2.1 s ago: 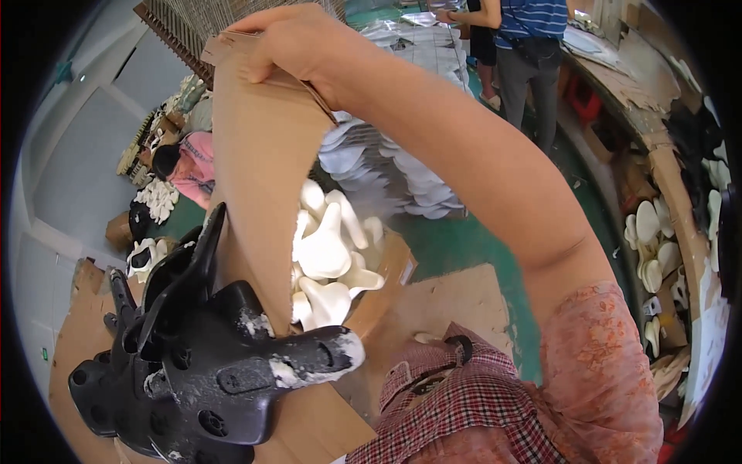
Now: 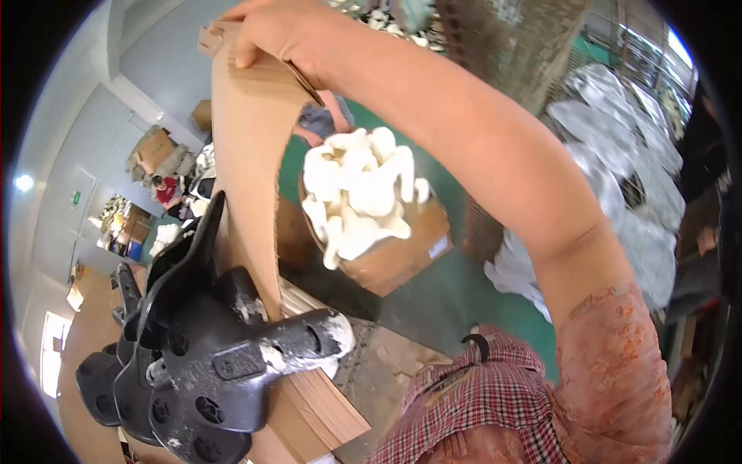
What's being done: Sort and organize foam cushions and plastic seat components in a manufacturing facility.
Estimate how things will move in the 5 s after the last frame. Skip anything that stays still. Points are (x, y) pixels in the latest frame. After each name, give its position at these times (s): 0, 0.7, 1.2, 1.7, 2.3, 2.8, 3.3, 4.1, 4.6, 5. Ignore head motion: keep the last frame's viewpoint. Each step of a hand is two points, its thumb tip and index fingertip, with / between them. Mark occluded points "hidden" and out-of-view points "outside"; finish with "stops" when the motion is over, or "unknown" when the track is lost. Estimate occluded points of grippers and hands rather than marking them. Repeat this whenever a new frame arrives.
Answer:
flattened brown cardboard sheet: (232, 313) (194, 315) (181, 339) (183, 351) (190, 342) (196, 313) (206, 300) (231, 277) (237, 252) (227, 245)
pile of black plastic saddle shells: (185, 354) (208, 358) (204, 355) (215, 339) (229, 324) (233, 312) (239, 308) (269, 266) (260, 239) (259, 228)
left hand: (118, 448)/(113, 452) (144, 453)/(134, 457) (139, 429)/(132, 432) (145, 381)/(138, 382) (157, 332)/(159, 327) (164, 339)/(165, 336) (170, 352)/(172, 348) (208, 296)/(213, 299) (208, 283)/(211, 284) (197, 277)/(199, 278)
right hand: (241, 66)/(222, 43) (247, 181)/(227, 147) (262, 213)/(247, 172) (288, 285)/(279, 227) (316, 367)/(317, 314) (296, 262)/(293, 209) (290, 208)/(284, 176) (284, 168)/(285, 164) (290, 160)/(292, 160) (292, 159)/(295, 163)

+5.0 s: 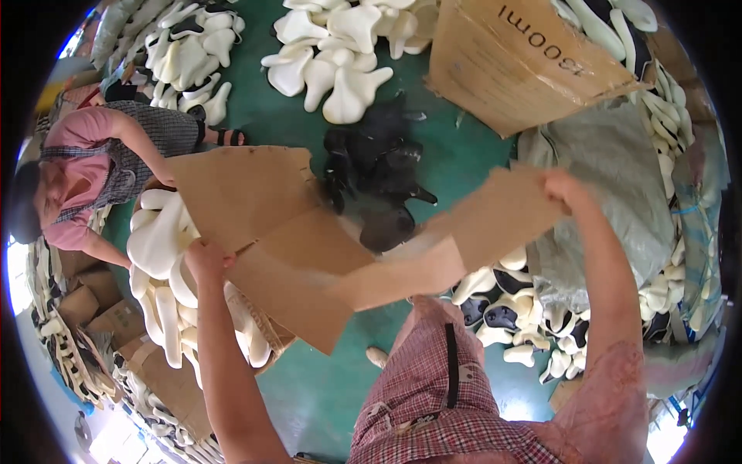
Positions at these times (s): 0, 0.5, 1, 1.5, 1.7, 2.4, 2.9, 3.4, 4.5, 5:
flattened brown cardboard sheet: (330, 255) (321, 279) (318, 288) outside outside outside outside (389, 451) outside outside
single black plastic saddle shell: (387, 227) (379, 246) (377, 265) outside (256, 407) outside outside (401, 436) outside outside
left hand: (211, 242)/(216, 244) (203, 270)/(207, 270) (226, 318)/(227, 323) unknown
right hand: (550, 195)/(537, 182) (572, 231)/(557, 214) (575, 253)/(567, 243) (357, 330)/(307, 337) (257, 396)/(225, 404) outside outside (379, 441)/(382, 433) outside outside

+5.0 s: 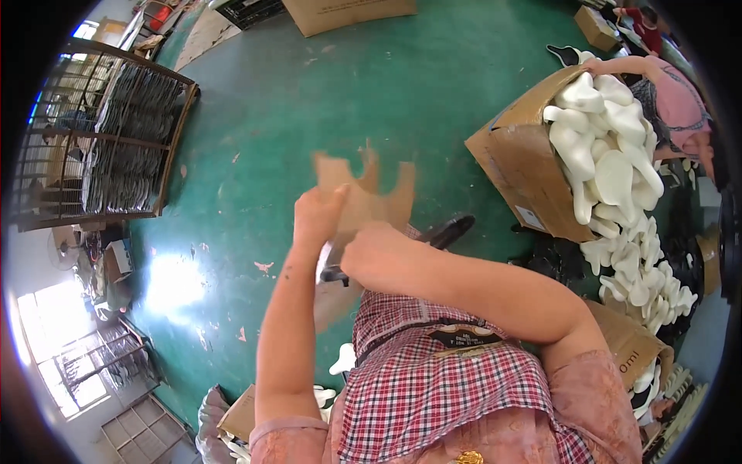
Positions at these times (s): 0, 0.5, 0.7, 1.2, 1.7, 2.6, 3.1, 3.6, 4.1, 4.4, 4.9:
flattened brown cardboard sheet: (359, 220) (373, 211) (378, 208) (290, 261) (239, 181) (184, 116) (163, 28) outside (157, 32) (141, 59) (138, 61)
single black plastic saddle shell: (394, 253) (408, 246) (411, 248) (551, 276) (563, 244) hidden hidden hidden hidden hidden hidden
left hand: (346, 198)/(332, 191) (355, 197)/(345, 214) (360, 195)/(351, 214) (234, 247)/(233, 256) (167, 212)/(174, 217) (115, 215)/(120, 198) (135, 178)/(155, 167) (216, 76)/(231, 69) (183, 43)/(191, 41) (162, 58)/(167, 61) (148, 52)/(147, 58)
right hand: (363, 270)/(365, 270) (384, 259)/(385, 261) (391, 261)/(394, 261) (568, 266)/(564, 266) (592, 268)/(589, 266) (281, 29)/(297, 6) outside unknown

